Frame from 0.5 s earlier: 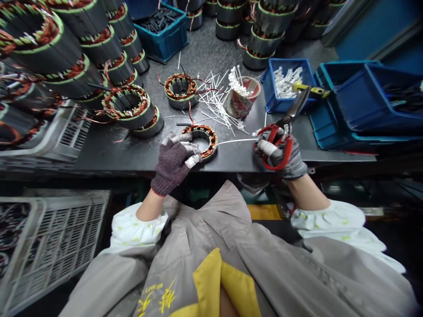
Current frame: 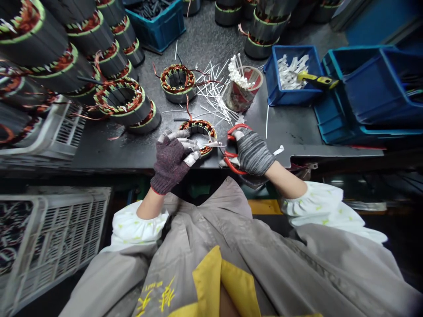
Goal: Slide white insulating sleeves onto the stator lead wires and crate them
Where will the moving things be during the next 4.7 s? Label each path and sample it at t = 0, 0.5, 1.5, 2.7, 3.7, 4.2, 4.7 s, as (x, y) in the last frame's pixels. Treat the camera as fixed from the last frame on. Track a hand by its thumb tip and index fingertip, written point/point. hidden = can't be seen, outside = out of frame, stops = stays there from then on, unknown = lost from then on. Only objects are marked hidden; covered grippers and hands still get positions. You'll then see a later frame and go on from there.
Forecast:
red-handled scissors: (231, 147) (238, 154) (231, 155) (295, 128) stops
copper-wound stator: (198, 139) (195, 139) (195, 140) (92, 67) (115, 45) (128, 37) outside
copper-wound stator: (178, 83) (178, 83) (178, 83) (178, 83) (178, 83) (182, 89) (159, 106)
short stack of stators: (128, 107) (128, 107) (128, 107) (128, 107) (138, 87) (146, 78) (151, 46)
thin white strip: (228, 133) (216, 128) (216, 128) (216, 128) hidden hidden hidden
left hand: (197, 152)/(196, 152) (199, 152)/(197, 153) (180, 144)/(185, 137) (139, 101)/(122, 90) (135, 79)/(124, 54) (144, 74)/(136, 49) (151, 38)/(144, 9)
right hand: (224, 157)/(227, 138) (232, 157)/(238, 147) (225, 167)/(232, 153) (222, 154)/(217, 141) (197, 131)/(197, 119) (175, 106)/(175, 98) (157, 124)/(152, 118)

